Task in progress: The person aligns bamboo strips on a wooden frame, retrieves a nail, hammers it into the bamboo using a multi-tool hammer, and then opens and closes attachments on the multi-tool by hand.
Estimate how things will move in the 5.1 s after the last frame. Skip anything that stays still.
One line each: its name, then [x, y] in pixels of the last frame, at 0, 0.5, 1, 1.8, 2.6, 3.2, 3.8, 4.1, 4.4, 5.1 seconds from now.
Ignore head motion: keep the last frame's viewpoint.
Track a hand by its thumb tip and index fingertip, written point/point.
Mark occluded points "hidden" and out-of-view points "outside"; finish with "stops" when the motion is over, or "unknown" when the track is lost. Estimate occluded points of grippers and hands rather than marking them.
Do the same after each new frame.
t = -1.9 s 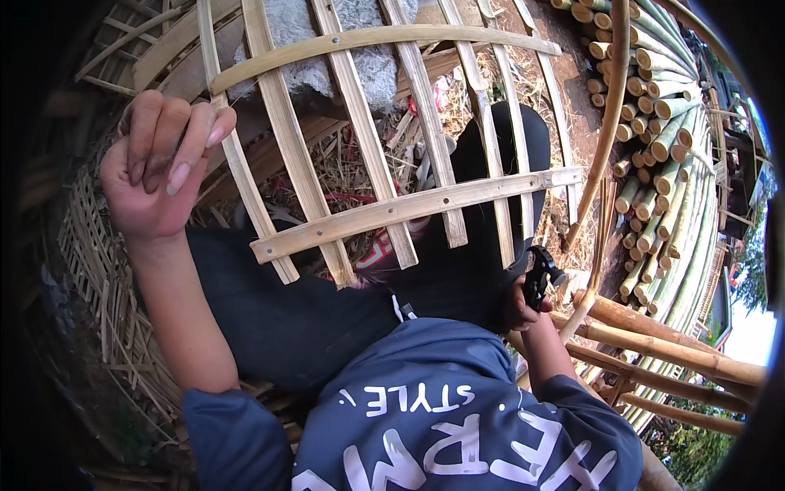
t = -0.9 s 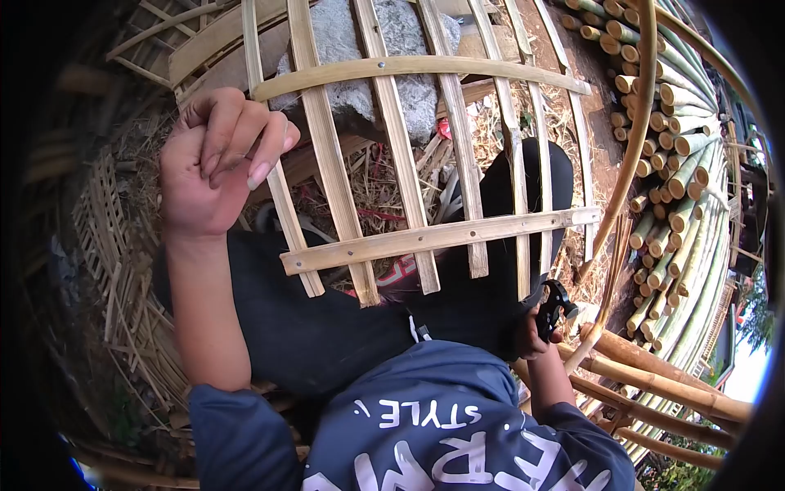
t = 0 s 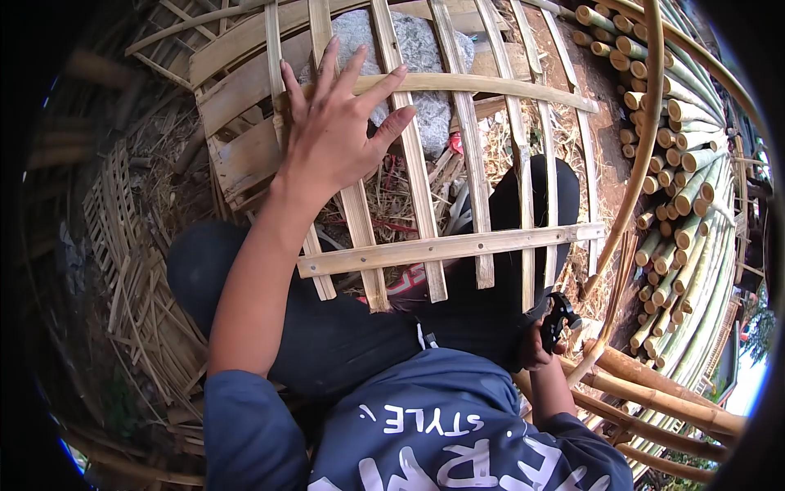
black multi-tool hammer: [556, 322] [555, 322] [595, 322] [660, 368] [678, 342] [676, 313] [672, 311] [671, 307] [669, 304] [664, 298]
right hand: [567, 348]/[538, 351] [568, 348]/[539, 349] [592, 356]/[576, 349] [630, 404]/[634, 407] [651, 371]/[650, 381] [658, 345]/[664, 343] [652, 341]/[662, 338] [651, 338]/[660, 334] unknown

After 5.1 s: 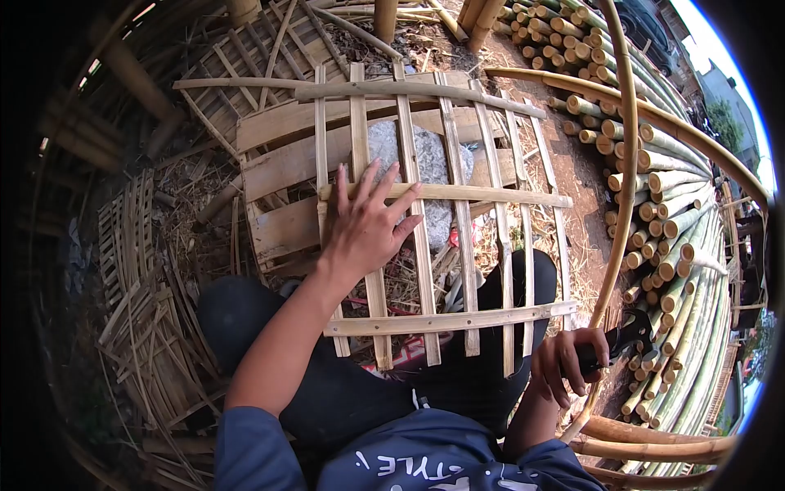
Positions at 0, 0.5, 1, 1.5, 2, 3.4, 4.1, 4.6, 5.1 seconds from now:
black multi-tool hammer: [614, 342] [613, 341] [611, 339] [610, 339] [546, 353] [402, 413] [401, 409] stops
right hand: [603, 371]/[607, 362] [602, 371]/[606, 362] [601, 369]/[604, 360] [600, 368]/[604, 357] [538, 391]/[526, 386] [426, 446]/[387, 443] [425, 446]/[390, 442] [422, 452]/[384, 444] [420, 447]/[379, 439]

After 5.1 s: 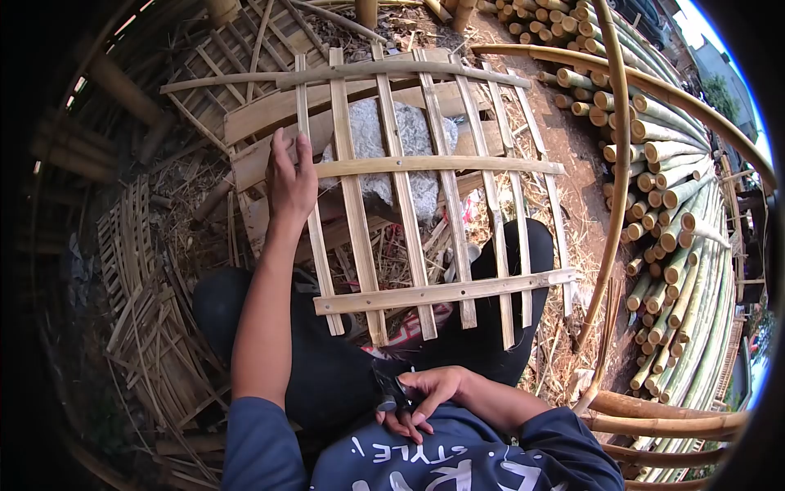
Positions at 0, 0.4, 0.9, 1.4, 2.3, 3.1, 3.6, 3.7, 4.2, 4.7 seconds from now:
left hand: [303, 135]/[280, 130] [296, 132]/[277, 123] [275, 131]/[281, 150] [322, 176]/[312, 162] [328, 178]/[311, 166] [311, 144]/[312, 166] [315, 143]/[316, 163] [326, 145]/[318, 158] stops

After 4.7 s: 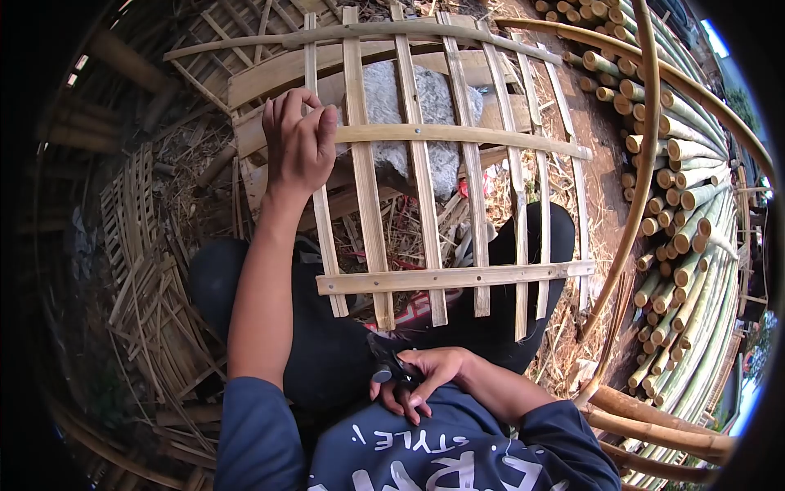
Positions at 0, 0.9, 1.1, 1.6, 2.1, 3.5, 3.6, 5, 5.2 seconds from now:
black multi-tool hammer: [390, 363] [386, 361] [385, 361] [382, 358] [377, 357] stops
left hand: [335, 109]/[324, 125] [339, 111]/[323, 127] [338, 111]/[324, 126] [320, 105]/[323, 100] [289, 127]/[296, 138] [345, 127]/[327, 120] [349, 125]/[328, 120] [343, 111]/[324, 127] [343, 111]/[323, 128]

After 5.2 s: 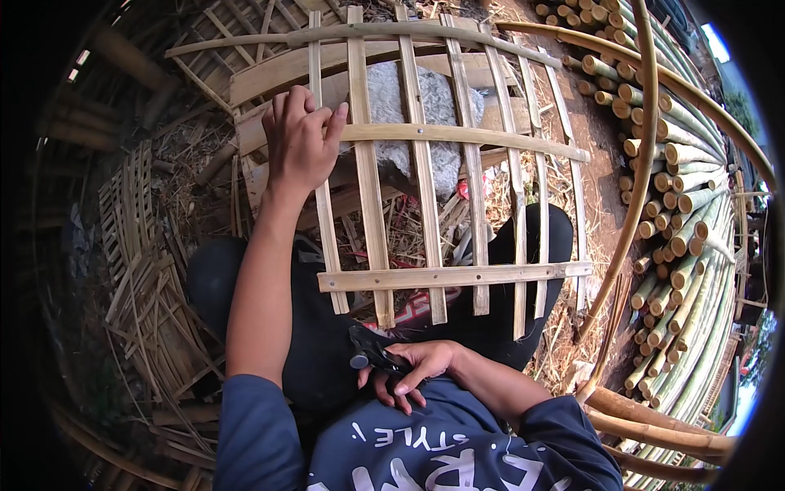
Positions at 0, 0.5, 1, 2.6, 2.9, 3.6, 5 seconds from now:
black multi-tool hammer: [374, 354] [374, 354] [374, 354] hidden hidden [369, 357] [475, 364]
left hand: [347, 110]/[326, 126] [348, 112]/[327, 126] [346, 109]/[327, 124] [300, 101]/[295, 118] [292, 116]/[299, 124] [369, 118]/[368, 106] [464, 281]/[473, 256]

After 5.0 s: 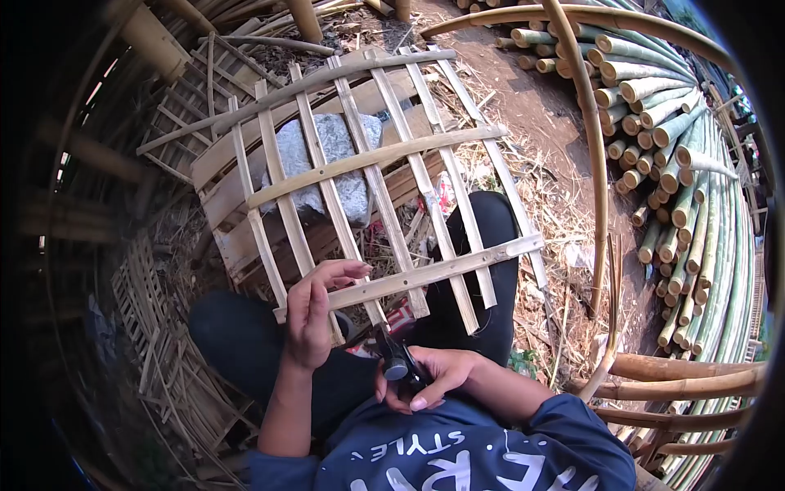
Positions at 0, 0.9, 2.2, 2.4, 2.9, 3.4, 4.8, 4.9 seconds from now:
black multi-tool hammer: [397, 362] [385, 345] [202, 318] stops
clear plastic nail container: hidden hidden [381, 114] [381, 114] [381, 114] [381, 114] [415, 105] [416, 105]
left hand: [321, 287]/[360, 265] [411, 344]/[428, 327] [174, 296]/[182, 281] stops
right hand: [416, 410]/[383, 396] [395, 393]/[388, 380] [450, 105]/[425, 90] [449, 107]/[417, 95] [420, 112]/[394, 103] [413, 109]/[388, 101] [427, 116]/[416, 111] [426, 118]/[416, 114]

